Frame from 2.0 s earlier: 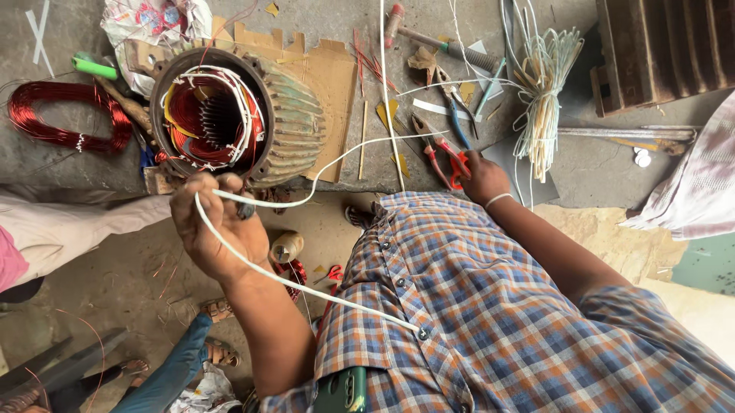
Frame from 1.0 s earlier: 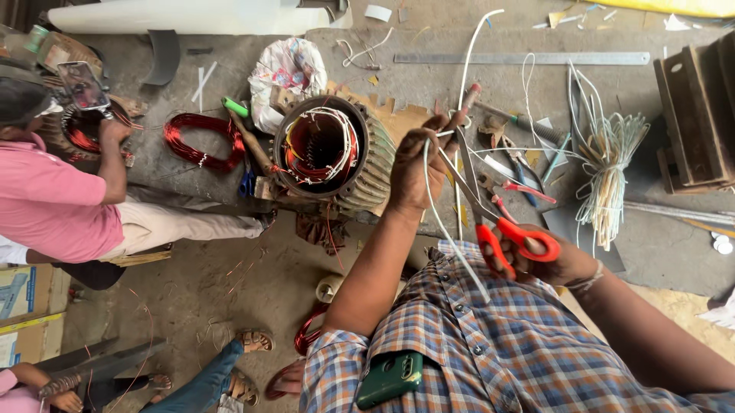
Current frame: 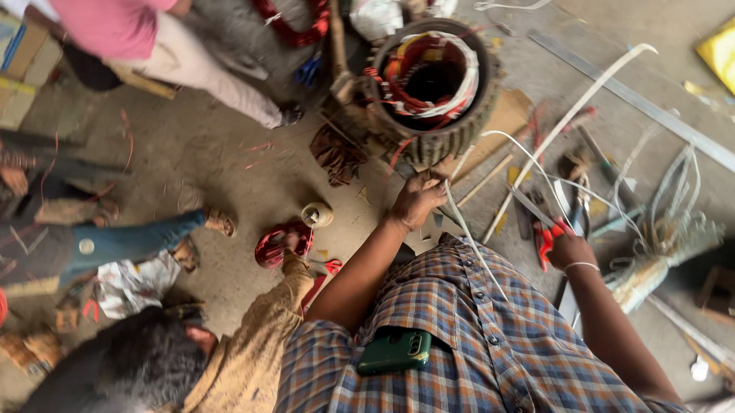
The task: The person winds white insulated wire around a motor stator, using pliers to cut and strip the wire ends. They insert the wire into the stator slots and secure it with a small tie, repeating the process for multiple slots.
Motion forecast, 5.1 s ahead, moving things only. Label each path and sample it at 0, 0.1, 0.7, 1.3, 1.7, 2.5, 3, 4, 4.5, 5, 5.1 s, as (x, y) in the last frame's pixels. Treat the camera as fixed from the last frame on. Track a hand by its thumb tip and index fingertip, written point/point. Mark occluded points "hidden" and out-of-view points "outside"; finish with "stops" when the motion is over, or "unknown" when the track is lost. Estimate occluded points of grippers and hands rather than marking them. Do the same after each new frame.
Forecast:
thin white insulating sleeve: (469, 235) (459, 238) (292, 253) (219, 244) (257, 202) (207, 216) (216, 221) (189, 182) (250, 161) (280, 143) (299, 153)
copper lead wires: (399, 155) (399, 155) (384, 110) (289, 158) (276, 160) (282, 159) (289, 158) (336, 135) (386, 120) (360, 130) (365, 128)
left hand: (444, 185)/(446, 179) (432, 190)/(434, 182) (232, 203)/(231, 199) (230, 183)/(234, 175) (244, 177)/(247, 171) (251, 180)/(254, 177) (258, 181)/(261, 177) (286, 173)/(287, 169) (326, 150)/(325, 149) (351, 134)/(353, 132) (363, 133)/(366, 132)
right hand: (547, 242)/(553, 239) (545, 213)/(547, 210) (422, 125)/(416, 121) (256, 162)/(256, 164) (255, 166)/(254, 165) (258, 173)/(257, 171) (260, 177)/(258, 174) (316, 170)/(313, 166) (349, 153)/(346, 149) (381, 140)/(380, 131) (383, 141)/(382, 131)

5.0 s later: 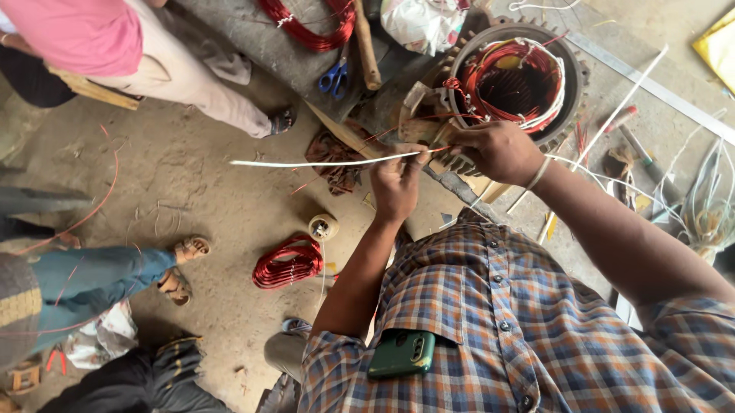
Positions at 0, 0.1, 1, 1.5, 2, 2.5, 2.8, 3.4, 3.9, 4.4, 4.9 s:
red-handled scissors: (604, 233) (604, 233) (604, 233) (604, 233) (604, 233) (604, 233) (594, 237) (600, 286) (566, 274) (551, 251) (557, 254)
thin white insulating sleeve: (327, 163) (346, 172) (421, 140) (445, 174) (462, 179) (477, 156) stops
long thick white sleeve: (603, 126) (603, 126) (603, 126) (603, 126) (603, 126) (603, 126) (603, 126) (580, 164) (570, 179) (563, 174) (556, 158)
copper lead wires: (442, 148) (446, 145) (318, 186) (360, 236) (423, 199) (376, 189) (382, 210) (395, 252) stops
left hand: (425, 151)/(425, 149) (435, 149)/(435, 147) (424, 142)/(426, 138) (333, 243)/(327, 241) (321, 231)/(318, 226) (286, 219)/(281, 206) (357, 234)/(353, 205) (550, 223)/(536, 221) (527, 222)/(525, 222) (523, 223)/(514, 223) (529, 214)/(526, 215)
right hand: (453, 155)/(450, 145) (455, 156)/(452, 145) (500, 135)/(490, 125) (396, 221)/(387, 211) (467, 175)/(461, 161) (533, 217)/(534, 200) (602, 253)/(606, 241) (606, 300)/(601, 285) (572, 284)/(554, 273) (553, 265)/(535, 261) (558, 271)/(542, 257)

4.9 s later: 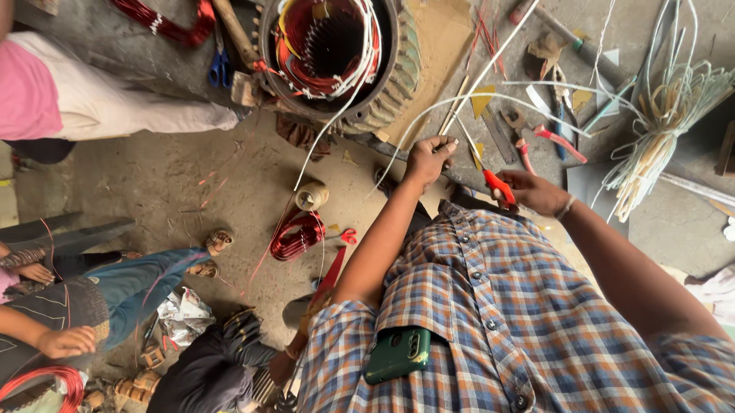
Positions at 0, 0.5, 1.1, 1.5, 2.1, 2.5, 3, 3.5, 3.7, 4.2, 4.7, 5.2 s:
red-handled scissors: (490, 179) (509, 161) (499, 156) (497, 166) (498, 152) hidden hidden hidden hidden hidden hidden (501, 164)
long thick white sleeve: (496, 57) (516, 31) (520, 22) (520, 24) (511, 30) stops
short thick white sleeve: hidden hidden hidden (445, 182) (407, 181) (340, 181) (258, 249) (222, 290) (217, 283) (219, 281) (214, 286) (215, 272)
copper lead wires: (266, 247) (266, 247) (266, 247) (266, 247) (266, 247) (266, 247) (263, 234) (212, 285) (200, 294) (193, 295) (192, 292) (218, 250)
left hand: (458, 142)/(459, 142) (465, 132)/(469, 128) (464, 132)/(468, 135) (463, 134)/(465, 131) (406, 140)/(418, 131) (285, 206)/(304, 201) (272, 232)/(266, 219) (237, 275)/(232, 271) (240, 264)/(231, 262) (239, 261)/(231, 258) (234, 259)/(229, 260) (244, 241)/(238, 241)
right hand: (493, 197)/(483, 183) (501, 202)/(516, 156) (494, 196)/(506, 148) (495, 188)/(495, 156) (493, 141)/(492, 123) (379, 177)/(378, 178) (290, 216)/(294, 204) (253, 247)/(238, 250) (244, 254)/(228, 257) (236, 255)/(223, 258) (237, 255)/(224, 258) (262, 219)/(254, 214)

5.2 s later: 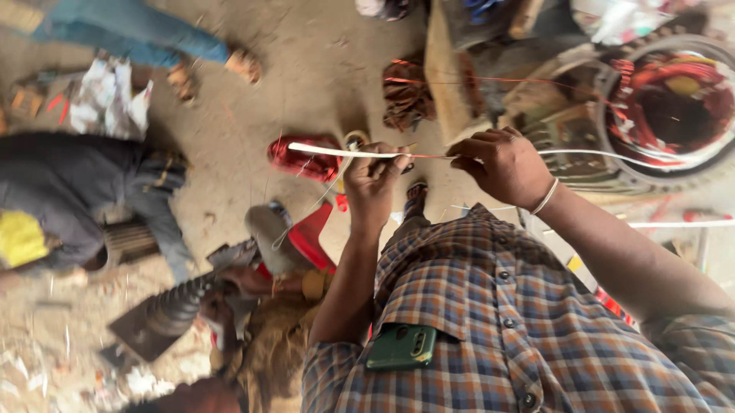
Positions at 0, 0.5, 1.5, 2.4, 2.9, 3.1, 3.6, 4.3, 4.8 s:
red-handled scissors: (609, 301) (609, 301) (609, 301) (609, 301) (609, 301) (609, 301) (609, 301) (609, 301) (593, 304)
thin white insulating sleeve: (597, 153) (597, 153) (587, 161) (598, 169) (603, 163) (615, 164) (631, 169) (617, 178) (607, 183)
short thick white sleeve: (347, 153) (421, 141) (480, 147) (506, 155) (521, 149) (535, 146) (503, 150) (498, 182) (494, 202)
copper lead wires: (431, 157) (508, 148) (402, 139) (485, 169) (487, 171) (430, 151) (429, 145) hidden hidden
left hand: (406, 160)/(398, 154) (477, 151)/(473, 145) (554, 159)/(550, 156) (570, 168)/(577, 162) (573, 161)/(578, 151) (513, 154)/(520, 148) (501, 153)/(505, 150) (467, 198)/(479, 183) (473, 232)/(476, 230)
right hand: (452, 165)/(451, 154) (525, 159)/(524, 146) (587, 171)/(592, 153) (615, 177)/(617, 168) (619, 169)/(620, 157) (606, 177)/(622, 153) (546, 166)/(543, 151) (536, 202)/(541, 184) (590, 300)/(609, 310)

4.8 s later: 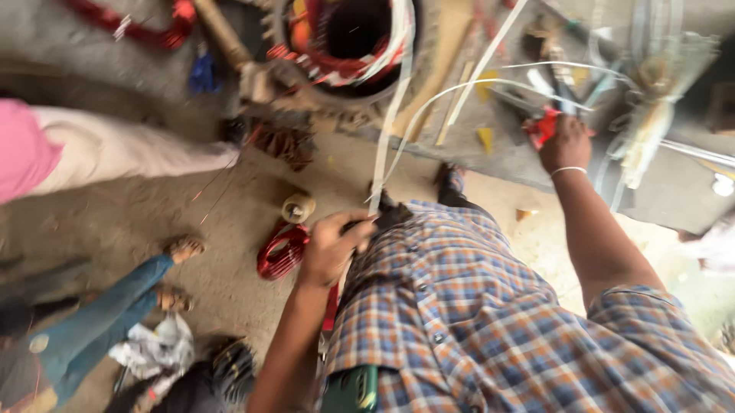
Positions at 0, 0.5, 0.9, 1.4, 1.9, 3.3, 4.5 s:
red-handled scissors: (540, 126) (548, 185) (517, 238) (492, 266) (471, 241) (524, 299) (564, 190)
thin white insulating sleeve: (404, 75) (420, 71) (433, 79) (431, 81) (433, 78) (437, 110) (437, 110)
short thick white sleeve: (381, 161) (435, 155) (465, 148) (455, 162) (451, 144) (459, 161) (459, 161)
copper lead wires: hidden (448, 200) (468, 184) (457, 197) (454, 185) hidden (491, 239)
left hand: (369, 227)/(374, 217) (432, 219)/(441, 207) (470, 207)/(481, 189) (455, 221)/(467, 201) (460, 217)/(470, 203) (361, 178)/(363, 168) (326, 155)/(312, 138)
right hand: (536, 124)/(557, 113) (537, 184)/(539, 179) (502, 233)/(511, 225) (464, 275)/(490, 262) (432, 257)/(470, 249) (510, 289)/(520, 296) (548, 163)/(555, 173)

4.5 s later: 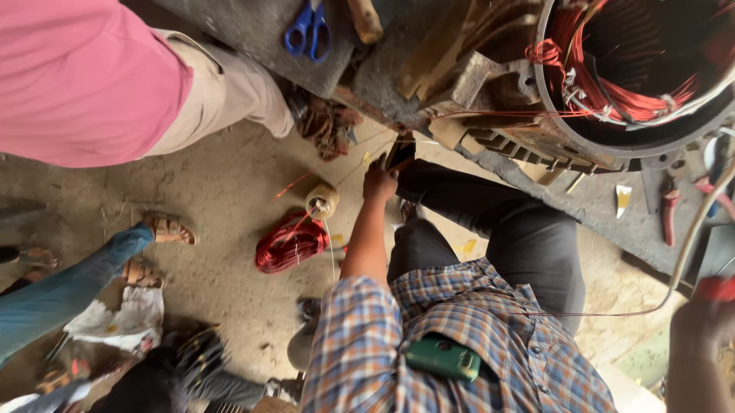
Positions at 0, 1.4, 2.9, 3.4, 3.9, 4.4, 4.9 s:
red-handled scissors: (714, 289) outside outside stops
thin white insulating sleeve: (712, 195) (712, 195) outside (711, 122) (703, 111) outside outside
short thick white sleeve: (679, 270) (679, 270) outside outside outside outside outside
copper lead wires: (591, 313) hidden (471, 248) (506, 207) (507, 202) (519, 251) (623, 223)
left hand: (401, 164)/(388, 140) (619, 183)/(628, 171) (451, 320)/(467, 279) (536, 240)/(531, 229) (545, 249)/(543, 236) (449, 330)/(454, 320) (650, 279)/(636, 255)
right hand: (700, 253)/(697, 263) outside (594, 229)/(595, 219) (571, 229)/(557, 224) (574, 227)/(558, 218) outside outside

